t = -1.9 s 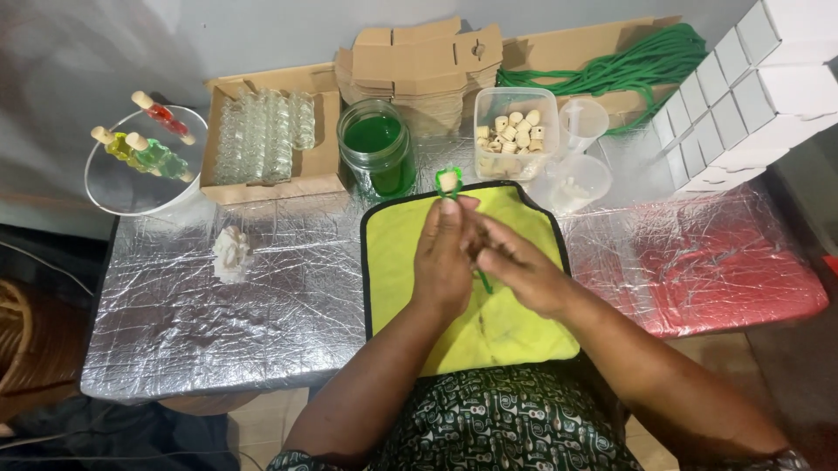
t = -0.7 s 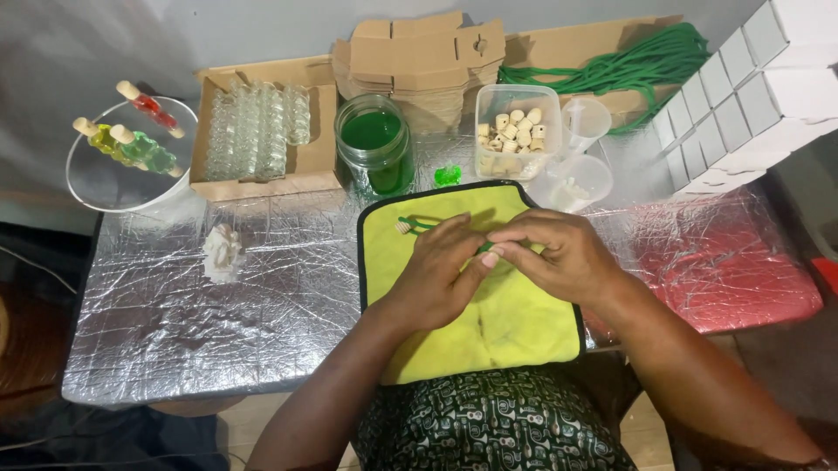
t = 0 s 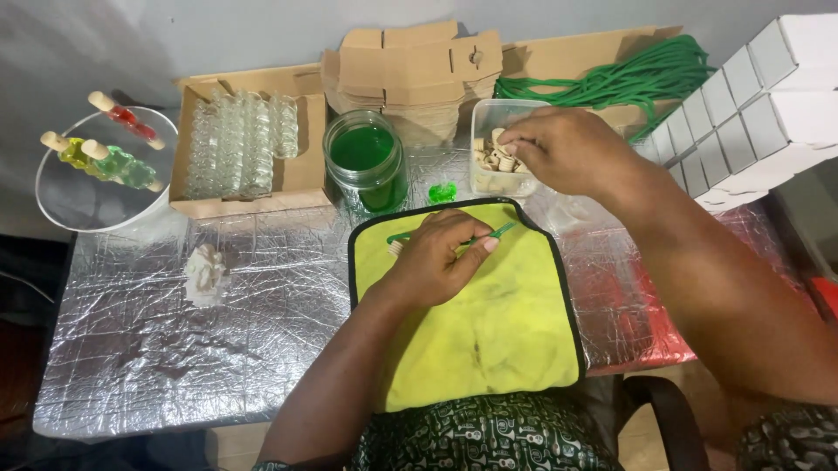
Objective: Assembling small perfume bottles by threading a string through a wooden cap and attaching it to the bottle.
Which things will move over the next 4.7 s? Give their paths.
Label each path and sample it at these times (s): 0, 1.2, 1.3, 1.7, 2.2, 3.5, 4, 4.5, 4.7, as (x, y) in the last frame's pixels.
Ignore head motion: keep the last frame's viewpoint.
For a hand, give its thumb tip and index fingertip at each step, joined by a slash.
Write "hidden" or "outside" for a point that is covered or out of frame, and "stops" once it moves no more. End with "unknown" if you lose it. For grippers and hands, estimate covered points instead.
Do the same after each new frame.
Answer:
green cord with wooden cap: (445, 241) (428, 242) (430, 242) (430, 241) (432, 242) (418, 236) (433, 238) stops
left hand: (490, 242)/(489, 242) (484, 248)/(486, 247) (485, 247)/(486, 248) (484, 246)/(486, 247) (487, 249)/(485, 246) (462, 222)/(464, 233) (469, 227)/(470, 240) stops
right hand: (509, 147)/(501, 143) (488, 141)/(495, 148) (485, 143)/(493, 148) (493, 138)/(499, 143) (500, 121)/(510, 141) (497, 122)/(497, 131) (495, 212)/(482, 197) (490, 223)/(484, 210) (488, 230)/(483, 214)

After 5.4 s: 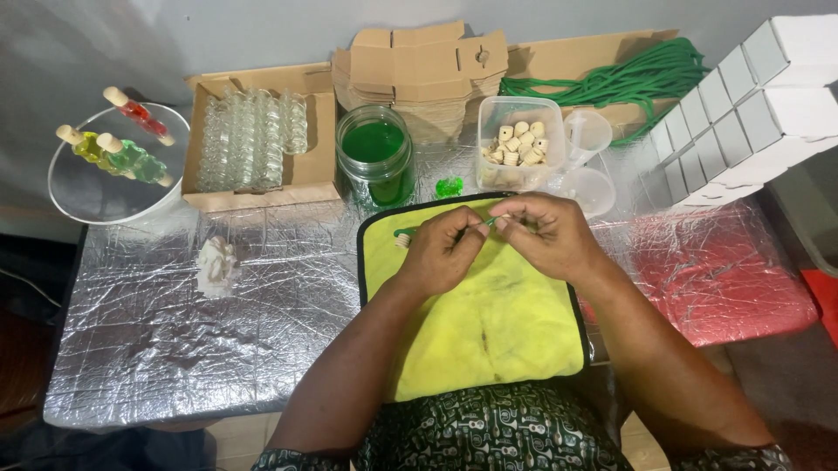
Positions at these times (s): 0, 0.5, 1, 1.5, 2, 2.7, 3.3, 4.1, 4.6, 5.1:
green cord with wooden cap: (446, 232) (447, 232) (448, 233) (450, 234) (450, 235) (449, 236) (472, 256) (477, 246) (491, 226) (494, 210)
right hand: (500, 224)/(491, 211) (499, 225)/(495, 204) (505, 221)/(496, 203) (504, 222)/(493, 209) (502, 226)/(497, 212) (503, 223)/(497, 213) (495, 230)/(493, 223) (497, 193)/(491, 194) (518, 156)/(513, 157) (525, 137)/(522, 137)

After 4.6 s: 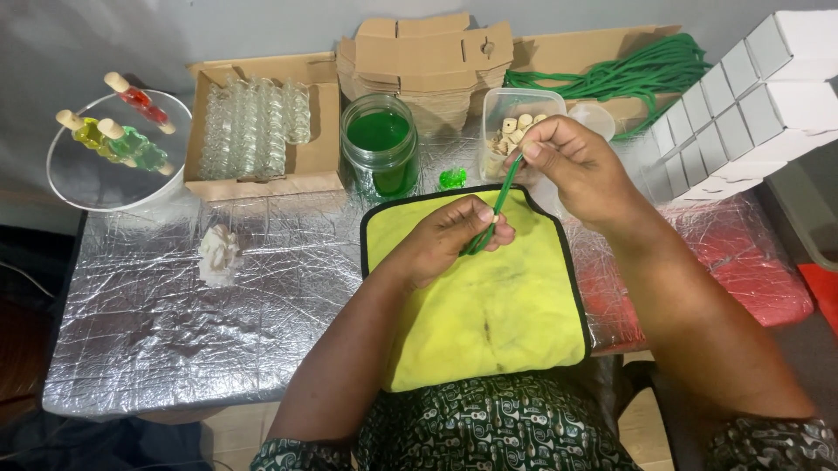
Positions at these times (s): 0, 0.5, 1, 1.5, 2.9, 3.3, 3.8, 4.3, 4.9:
green cord with wooden cap: (496, 213) (499, 198) (505, 191) (515, 178) (520, 162) (495, 201) (515, 213) (527, 233) (519, 245)
small wooden bead: (495, 218) (493, 215) (496, 217) (497, 220) (495, 217) (493, 215) (502, 217) (522, 233) (523, 247)
left hand: (488, 212)/(495, 223) (486, 208)/(495, 219) (489, 211)/(497, 223) (493, 216)/(497, 229) (489, 211)/(502, 222) (487, 206)/(499, 215) (496, 217)/(498, 218) (505, 252)/(503, 221) (504, 262)/(501, 229)
right hand: (525, 143)/(520, 145) (533, 124)/(529, 125) (546, 112)/(542, 117) (565, 95)/(564, 99) (587, 71)/(590, 69) (517, 185)/(499, 164) (507, 223)/(492, 206) (526, 238)/(515, 221) (535, 250)/(518, 240)

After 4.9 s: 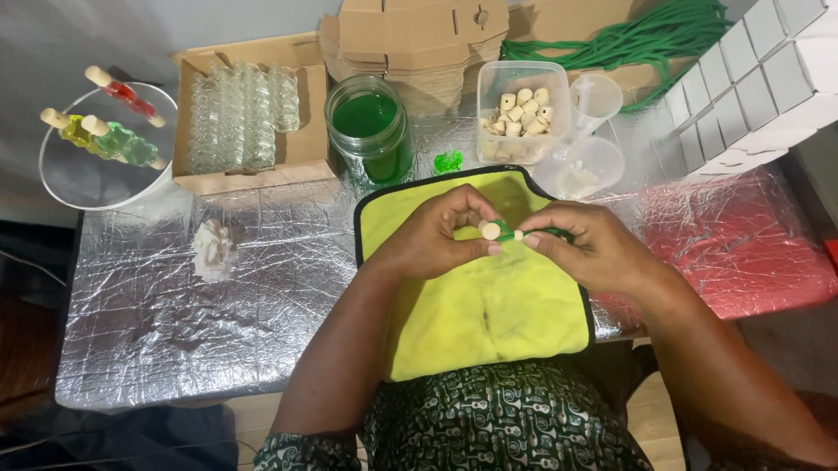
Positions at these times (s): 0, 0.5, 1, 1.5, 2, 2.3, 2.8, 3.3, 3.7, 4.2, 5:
green cord with wooden cap: (515, 233) (515, 230) (503, 218) (498, 207) (500, 212) (504, 209) (512, 189) (518, 176) (505, 188) stops
small wooden bead: (519, 234) (516, 230) (507, 218) (500, 207) (500, 212) (504, 209) (521, 193) hidden hidden hidden hidden
small green perfume bottle: (448, 161) (448, 161) (448, 161) (448, 161) (448, 161) (446, 163) (476, 182) (487, 196) (487, 202) stops
left hand: (499, 251)/(494, 216) (499, 244)/(496, 214) (494, 235)/(485, 193) (485, 209)/(469, 173) (450, 178)/(436, 141) (452, 176)/(442, 150) (478, 188)/(467, 177) (494, 210)/(490, 199) (497, 208)/(493, 198) (487, 202)/(493, 192) (512, 227)/(490, 201)
right hand: (531, 237)/(513, 227) (521, 234)/(515, 224) (505, 240)/(492, 197) (484, 209)/(472, 190) (484, 214)/(477, 194) (487, 211)/(481, 192) (503, 194)/(499, 168) (515, 181)/(511, 159) (502, 194)/(497, 169) (507, 187)/(501, 164) (501, 191)/(497, 168)

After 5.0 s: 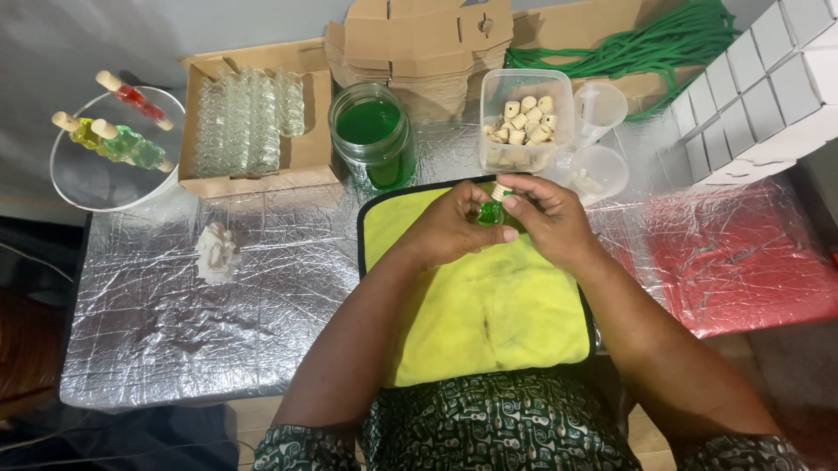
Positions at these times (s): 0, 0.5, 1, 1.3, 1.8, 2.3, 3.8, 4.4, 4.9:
left hand: (514, 236)/(492, 208) (503, 225)/(488, 205) (498, 226)/(484, 207) (496, 216)/(486, 205) (510, 225)/(497, 201) (509, 226)/(494, 204) (512, 228)/(494, 202) (500, 221)/(487, 199) (499, 225)/(484, 202)

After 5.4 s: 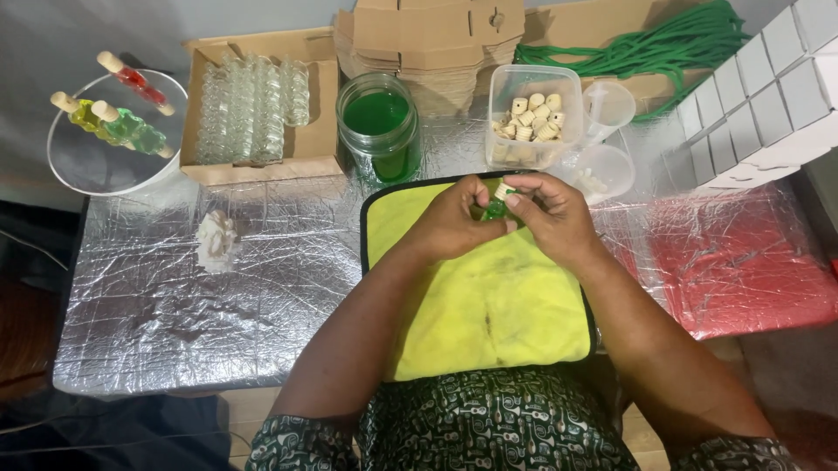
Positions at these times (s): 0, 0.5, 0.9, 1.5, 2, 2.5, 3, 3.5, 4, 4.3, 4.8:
left hand: (507, 222)/(487, 206) (513, 226)/(496, 196) (517, 230)/(490, 200) (506, 219)/(487, 205) (508, 216)/(491, 194) (515, 227)/(499, 202) (506, 213)/(501, 190) (506, 217)/(495, 197) (500, 217)/(484, 205) (498, 207)/(491, 206) (513, 218)/(490, 186)

